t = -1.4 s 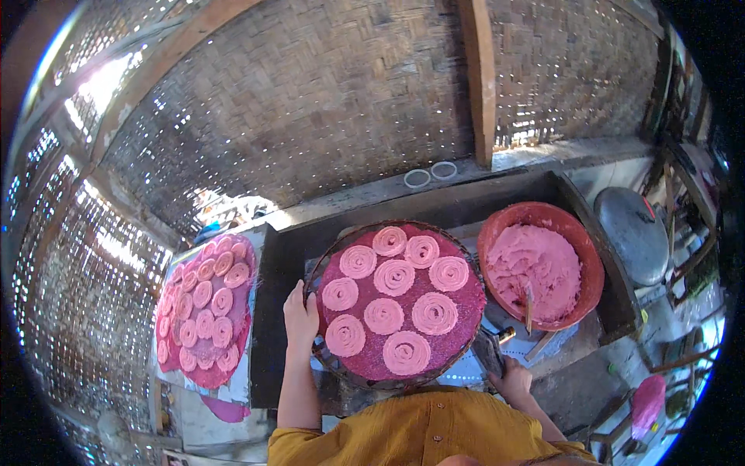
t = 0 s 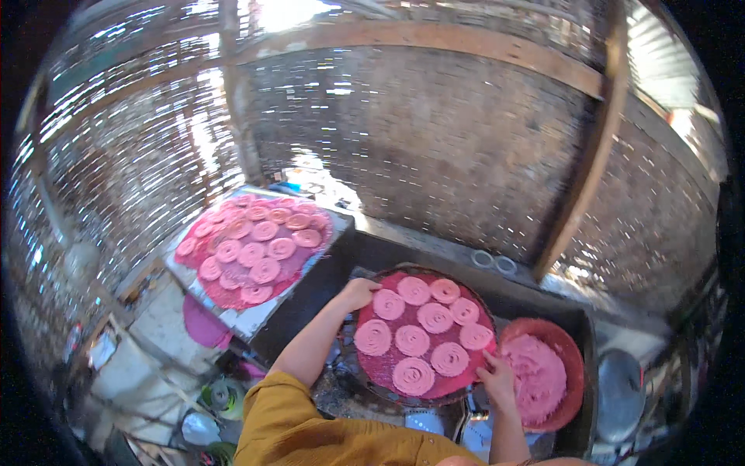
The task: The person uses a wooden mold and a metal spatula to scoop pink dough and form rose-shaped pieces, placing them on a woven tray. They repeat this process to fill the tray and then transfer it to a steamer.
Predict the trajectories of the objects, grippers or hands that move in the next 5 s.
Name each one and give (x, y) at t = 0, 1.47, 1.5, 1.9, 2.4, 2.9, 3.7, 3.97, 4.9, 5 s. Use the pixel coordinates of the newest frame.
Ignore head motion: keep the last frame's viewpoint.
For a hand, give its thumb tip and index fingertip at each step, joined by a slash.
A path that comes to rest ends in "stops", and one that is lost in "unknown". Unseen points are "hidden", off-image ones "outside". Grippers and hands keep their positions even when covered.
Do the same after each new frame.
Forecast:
red mesh mat with pink dough roses: (423, 332) (192, 233) (413, 278) stops
round woven bamboo tray: (419, 336) (419, 336) (419, 336) (419, 336) (426, 334) (460, 324) (530, 368) (529, 370) stops
metal lid with red handle: (619, 394) (619, 394) (619, 394) (619, 394) (619, 394) (619, 394) (619, 394) (619, 398) (620, 365) (620, 350)
left hand: (375, 295)/(383, 288) (183, 265)/(182, 252) (183, 274)/(184, 260) (328, 367)/(343, 373) (361, 336)/(359, 333) (386, 321)/(390, 313) (466, 358)/(473, 355) (449, 358)/(448, 357) (395, 409)/(396, 408) (388, 414)/(387, 411)
right hand: (479, 373)/(486, 354) (296, 247)/(300, 231) (305, 256)/(309, 241) (399, 443)/(408, 428) outside outside outside/(608, 460) (642, 397)/(646, 392) (655, 338)/(655, 341) (655, 322)/(655, 325)

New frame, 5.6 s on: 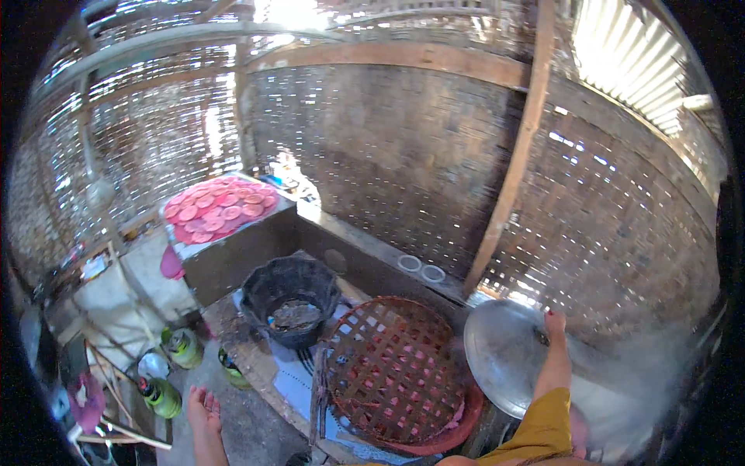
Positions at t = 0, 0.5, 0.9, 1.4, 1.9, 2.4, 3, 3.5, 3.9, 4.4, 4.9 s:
steamer rack with pink dough roses: (540, 460) (540, 460) (540, 460) (540, 460) (540, 460) (540, 460) (540, 460) (540, 460) (543, 455) (551, 457) (563, 463)
left hand: (197, 390)/(193, 385) (213, 397)/(207, 392) (262, 334)/(263, 334) (275, 312)/(285, 311) (273, 303)/(279, 306) (550, 456)/(561, 435) (546, 447)/(542, 445) (566, 425)/(564, 421) (530, 460)/(527, 455) (540, 440)/(535, 440) (510, 448)/(506, 447)
right hand: (546, 313)/(549, 315) (536, 307)/(543, 301) (514, 443)/(517, 408) outside outside unknown

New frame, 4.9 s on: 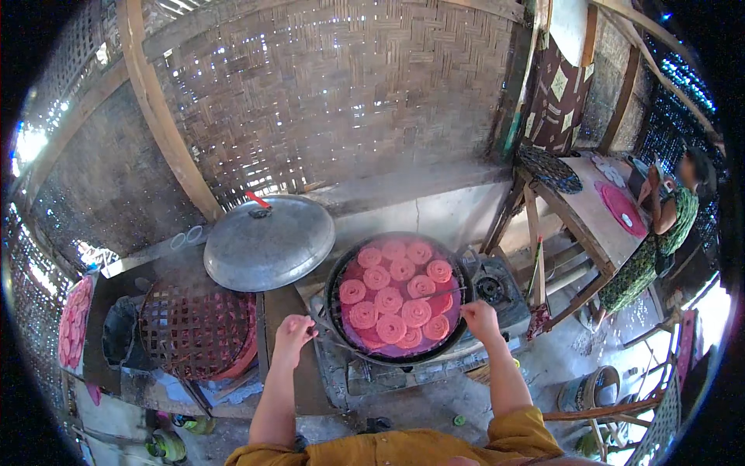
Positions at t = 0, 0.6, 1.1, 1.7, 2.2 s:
steamer rack with pink dough roses: (399, 296) (399, 298) (395, 298) (409, 290) (319, 329)
left hand: (308, 320)/(308, 321) (314, 358)/(309, 351) (312, 312)/(307, 296) (305, 256)/(300, 229) (126, 221)/(123, 185)
right hand: (464, 314)/(466, 310) (452, 292)/(456, 289) (496, 240)/(492, 231) (537, 177)/(528, 167) outside

